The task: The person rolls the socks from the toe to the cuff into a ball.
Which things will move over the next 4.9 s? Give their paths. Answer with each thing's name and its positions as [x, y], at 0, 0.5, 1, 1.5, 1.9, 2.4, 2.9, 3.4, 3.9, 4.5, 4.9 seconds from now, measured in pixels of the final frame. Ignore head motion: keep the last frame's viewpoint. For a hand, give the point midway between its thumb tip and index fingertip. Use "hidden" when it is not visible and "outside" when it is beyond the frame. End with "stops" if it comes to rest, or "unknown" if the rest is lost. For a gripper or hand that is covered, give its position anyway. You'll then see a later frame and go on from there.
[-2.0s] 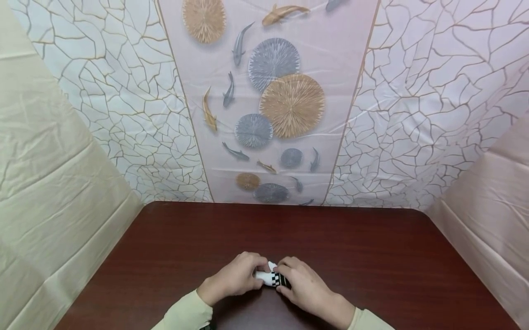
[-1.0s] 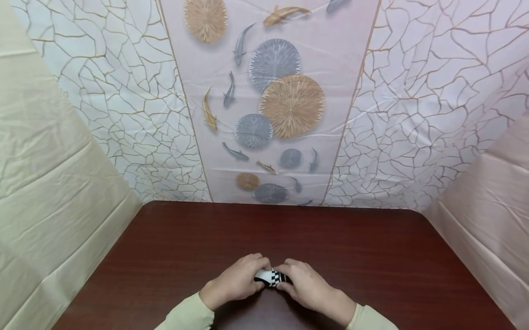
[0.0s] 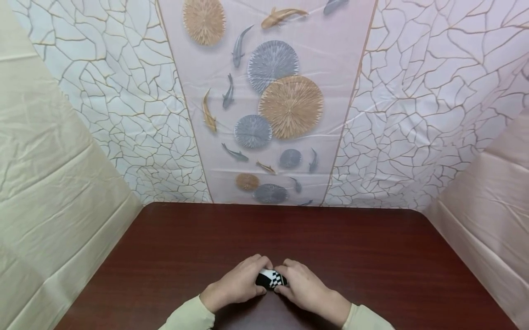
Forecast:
black and white checkered pair of socks: [271, 280] [271, 278] [270, 274] [273, 273] [272, 269] [272, 270] [276, 270] stops
left hand: [274, 280] [274, 278] [277, 272] [279, 274] [275, 269] [277, 267] [277, 267] [274, 266] stops
right hand: [279, 279] [280, 280] [280, 275] [279, 278] [276, 268] [278, 269] [282, 269] stops

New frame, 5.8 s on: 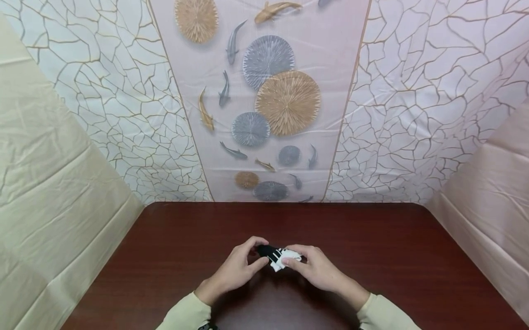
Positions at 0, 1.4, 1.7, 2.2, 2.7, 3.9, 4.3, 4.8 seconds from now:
black and white checkered pair of socks: [278, 257] [271, 251] [272, 253] [270, 254] [267, 250] [266, 252] [265, 252] [270, 255]
left hand: [274, 250] [280, 251] [282, 250] [281, 245] [279, 240] stops
right hand: [286, 255] [286, 253] [284, 256] [281, 261] [284, 256] [278, 262] [277, 263] [283, 251]

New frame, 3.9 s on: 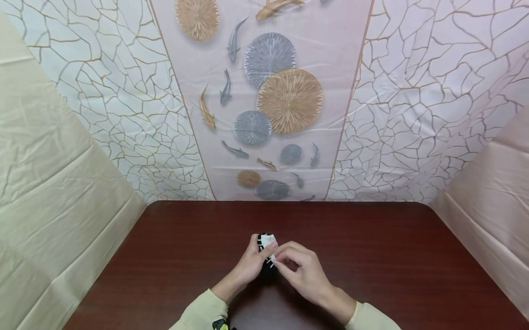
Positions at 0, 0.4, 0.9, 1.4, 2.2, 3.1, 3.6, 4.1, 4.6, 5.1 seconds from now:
black and white checkered pair of socks: [268, 251] [267, 251] [272, 255] [271, 255] [272, 245] [269, 233] [271, 229] [276, 233] stops
left hand: [278, 240] [276, 238] [278, 238] [280, 239] [275, 236] [272, 225] [272, 223] [273, 233] stops
right hand: [280, 261] [279, 262] [284, 250] [281, 268] [283, 260] [284, 241] [288, 232] [293, 234] [296, 231] [299, 227]

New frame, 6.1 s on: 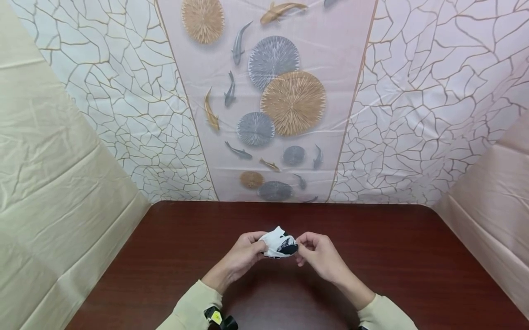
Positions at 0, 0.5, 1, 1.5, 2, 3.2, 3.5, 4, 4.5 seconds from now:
left hand: [278, 242] [280, 242] [277, 239] [282, 242] [283, 232] [263, 225] [261, 225] [266, 228] [273, 235]
right hand: [300, 247] [295, 245] [296, 241] [290, 247] [291, 242] [287, 241] [288, 244] stops

